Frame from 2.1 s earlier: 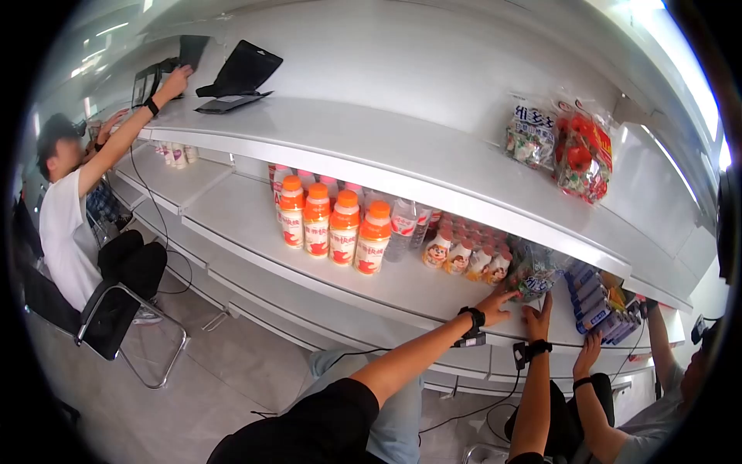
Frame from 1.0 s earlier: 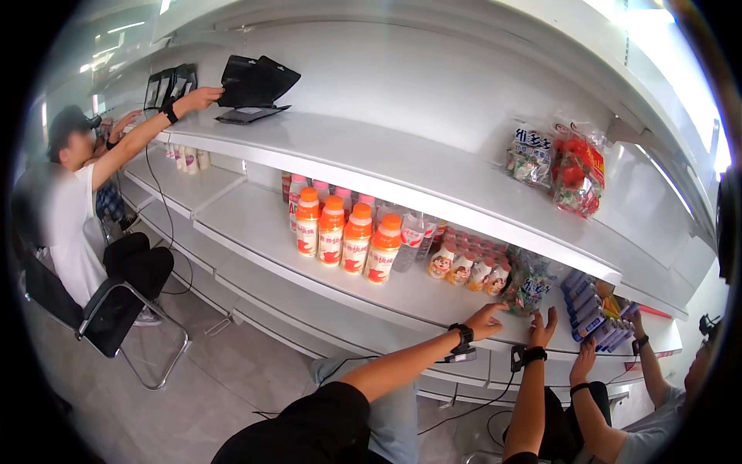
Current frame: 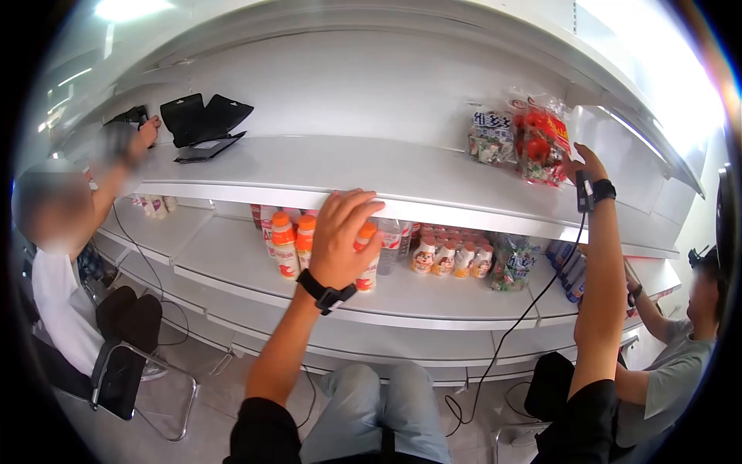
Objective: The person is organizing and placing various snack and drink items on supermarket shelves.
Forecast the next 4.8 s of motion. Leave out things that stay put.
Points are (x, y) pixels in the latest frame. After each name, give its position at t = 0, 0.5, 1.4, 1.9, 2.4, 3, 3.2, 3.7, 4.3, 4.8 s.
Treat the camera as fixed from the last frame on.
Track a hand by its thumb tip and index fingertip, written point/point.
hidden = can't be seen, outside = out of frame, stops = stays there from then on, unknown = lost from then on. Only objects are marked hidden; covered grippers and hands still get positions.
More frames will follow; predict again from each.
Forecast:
red hawthorn candy bag: (544, 144) (544, 145) (528, 146) (447, 315) (513, 281) (512, 273) stops
clear candy bag with blue and white lettering: (492, 136) (492, 136) (492, 136) (492, 136) (492, 136) (492, 136) (492, 136) (492, 136) (467, 141) (452, 295)
left hand: (378, 231)/(380, 206) (376, 229)/(378, 207) (411, 247)/(406, 213) (436, 372)/(421, 332) (491, 301)/(486, 285) (482, 316)/(488, 297) (448, 290)/(461, 274) (395, 234)/(399, 208) (397, 235)/(400, 212) (436, 335)/(434, 311)
right hand: (568, 154)/(570, 147) (561, 150)/(557, 158) (569, 146)/(566, 141) (492, 323)/(495, 321) (531, 307)/(539, 292) (547, 305)/(551, 288) (580, 265)/(578, 241) (505, 136)/(505, 129) (484, 135)/(485, 140) (487, 295)/(484, 271)

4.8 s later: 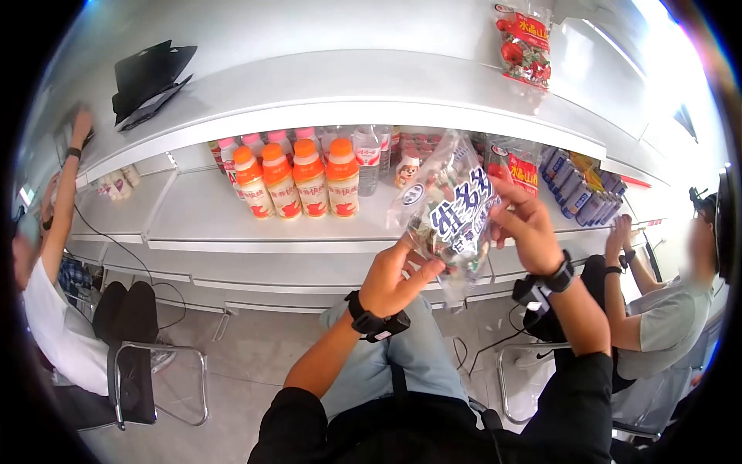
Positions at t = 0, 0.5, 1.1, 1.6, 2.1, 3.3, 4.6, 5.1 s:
red hawthorn candy bag: (524, 45) (524, 45) (524, 45) (521, 42) (502, 45) (422, 186) (432, 180) (432, 180)
clear candy bag with blue and white lettering: (452, 212) (433, 178) (434, 177) (434, 177) (434, 177) hidden hidden hidden
left hand: (440, 262)/(432, 232) (417, 218)/(394, 184) (402, 144)/(405, 101) (408, 146)/(410, 110) (409, 160)/(406, 115) (399, 212)/(388, 191) (395, 247)/(384, 219) (406, 278)/(409, 273)
right hand: (495, 210)/(487, 182) (491, 198)/(489, 183) (548, 43)/(547, 39) (536, 52)/(535, 60) (526, 48)/(525, 50) (439, 226)/(446, 200) (469, 237)/(477, 220) (514, 224)/(534, 206)

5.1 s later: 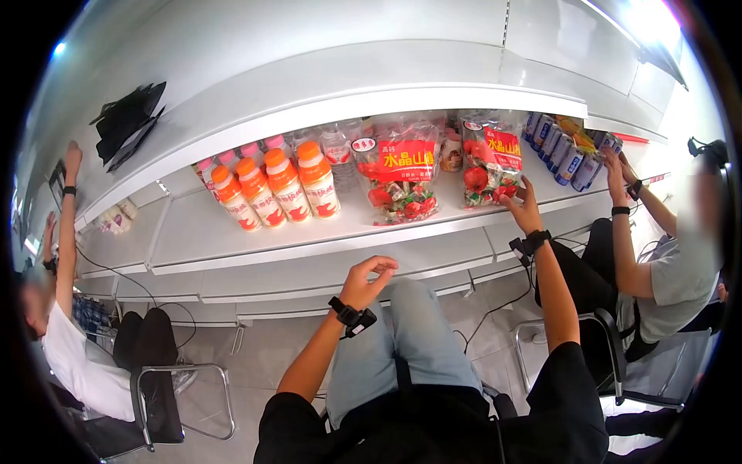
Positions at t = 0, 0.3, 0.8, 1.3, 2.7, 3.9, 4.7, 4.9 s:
red hawthorn candy bag: (490, 161) (489, 163) (496, 182) (465, 229) (361, 270) (77, 161) (62, 234) (61, 239)
black pouch with clear window: hidden hidden hidden hidden hidden hidden (110, 108) (126, 102)
left hand: (391, 270)/(394, 264) (398, 274)/(401, 267) (436, 261)/(423, 218) (443, 284)/(416, 237) (358, 324)/(330, 283) (79, 201)/(70, 186) (71, 284)/(61, 270) (71, 290)/(60, 274)
right hand: (502, 199)/(522, 177) (493, 197)/(506, 180) (503, 219)/(507, 201) (477, 286)/(487, 249) (415, 314)/(402, 277) (94, 174)/(104, 149) (108, 177)/(104, 154) (121, 168)/(111, 155)

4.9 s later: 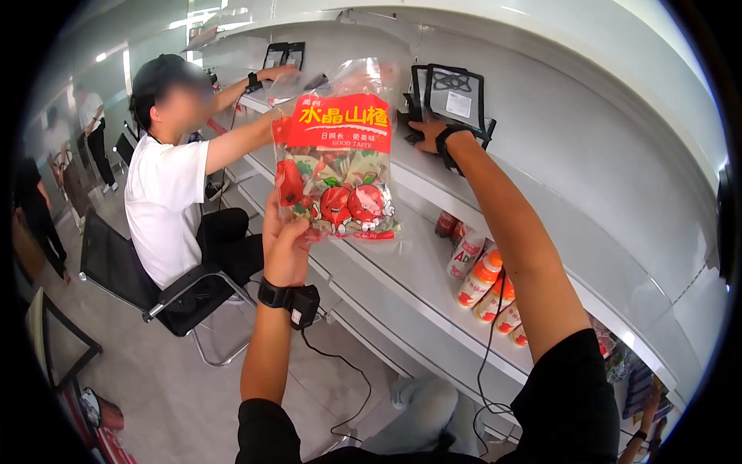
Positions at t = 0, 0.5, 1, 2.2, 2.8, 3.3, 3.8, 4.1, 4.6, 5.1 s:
red hawthorn candy bag: (336, 157) (374, 125) (386, 120) (390, 129) stops
red hawthorn candy bag: (604, 342) (604, 342) (604, 342) (604, 342) (584, 365) (570, 394) (510, 326) (495, 290) (414, 83) (406, 106)
black pouch with clear window: (454, 99) (493, 132) (532, 188) stops
black pouch with clear window: (420, 88) (460, 108) (481, 125) (490, 149) stops
left hand: (305, 221)/(288, 177) (336, 142)/(340, 127) (369, 129)/(351, 107) (594, 404)/(606, 386) (559, 383)/(563, 358) (527, 429)/(537, 396) (470, 392)/(452, 335) (455, 343)/(447, 303) (377, 87)/(372, 64) (380, 121)/(364, 98)
right hand: (419, 153)/(409, 125) (451, 147)/(447, 147) (472, 166)/(461, 142) (608, 394)/(622, 388) (563, 391)/(583, 374) (554, 427)/(571, 409) (516, 383)/(531, 358) (522, 356)/(542, 322) (516, 364)/(514, 352) (514, 391)/(511, 382)

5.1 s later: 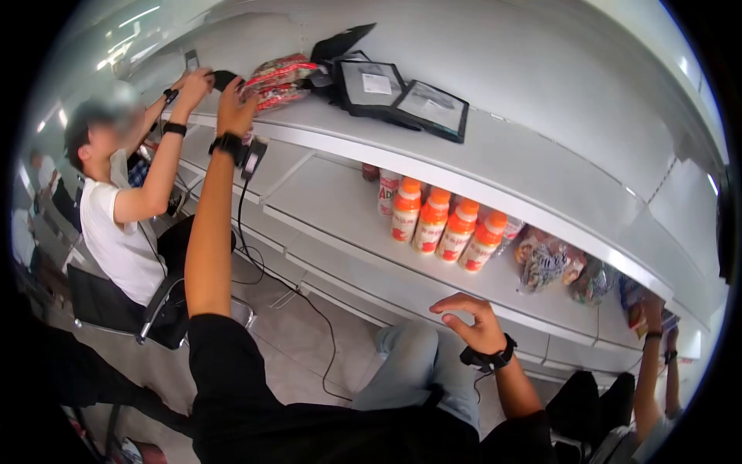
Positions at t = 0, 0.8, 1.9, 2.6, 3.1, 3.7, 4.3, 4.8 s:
clear candy bag with blue and white lettering: (543, 263) (545, 260) (382, 270) (278, 58) (294, 56) stops
clear green candy bag with blue lettering: (592, 282) (592, 282) (592, 282) (592, 282) (592, 282) (592, 284) (578, 313) (465, 339)
left hand: (253, 93)/(237, 79) (531, 281)/(520, 259) (373, 320)/(346, 271) (274, 58)/(264, 58) (436, 274)/(442, 270) (526, 307)/(531, 292) (544, 332)/(544, 302) (443, 371)/(427, 325)
right hand: (446, 319)/(438, 309) (553, 292)/(567, 277) (432, 341)/(437, 303) (428, 334)/(422, 321) (495, 315)/(502, 295) (591, 298)/(606, 289) (584, 330)/(581, 332) (489, 377)/(492, 361)

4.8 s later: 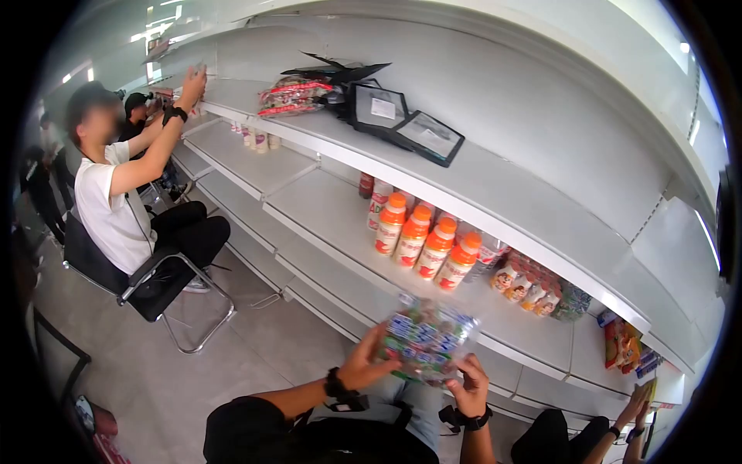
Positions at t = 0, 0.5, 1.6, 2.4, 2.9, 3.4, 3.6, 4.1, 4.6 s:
clear green candy bag with blue lettering: (425, 339) (276, 55) (288, 340) stops
black pouch with clear window: (430, 137) (430, 137) (453, 161) (364, 366) (414, 352) (461, 388) (473, 363) (472, 356) (445, 260)
left hand: (400, 365)/(391, 320) (247, 56)/(251, 54) (436, 198)/(447, 173) (366, 340)/(372, 337) (412, 333)/(412, 334) (449, 380)/(459, 362) (447, 385)/(448, 381) (442, 366)/(442, 364) (418, 276)/(413, 271)
right hand: (445, 379)/(449, 365) (401, 350)/(399, 339) (426, 366)/(425, 357) (467, 356)/(434, 343) (444, 373)/(466, 351) (489, 389)/(490, 388) (489, 388)/(491, 384) (476, 383)/(475, 384) (463, 302)/(465, 295)

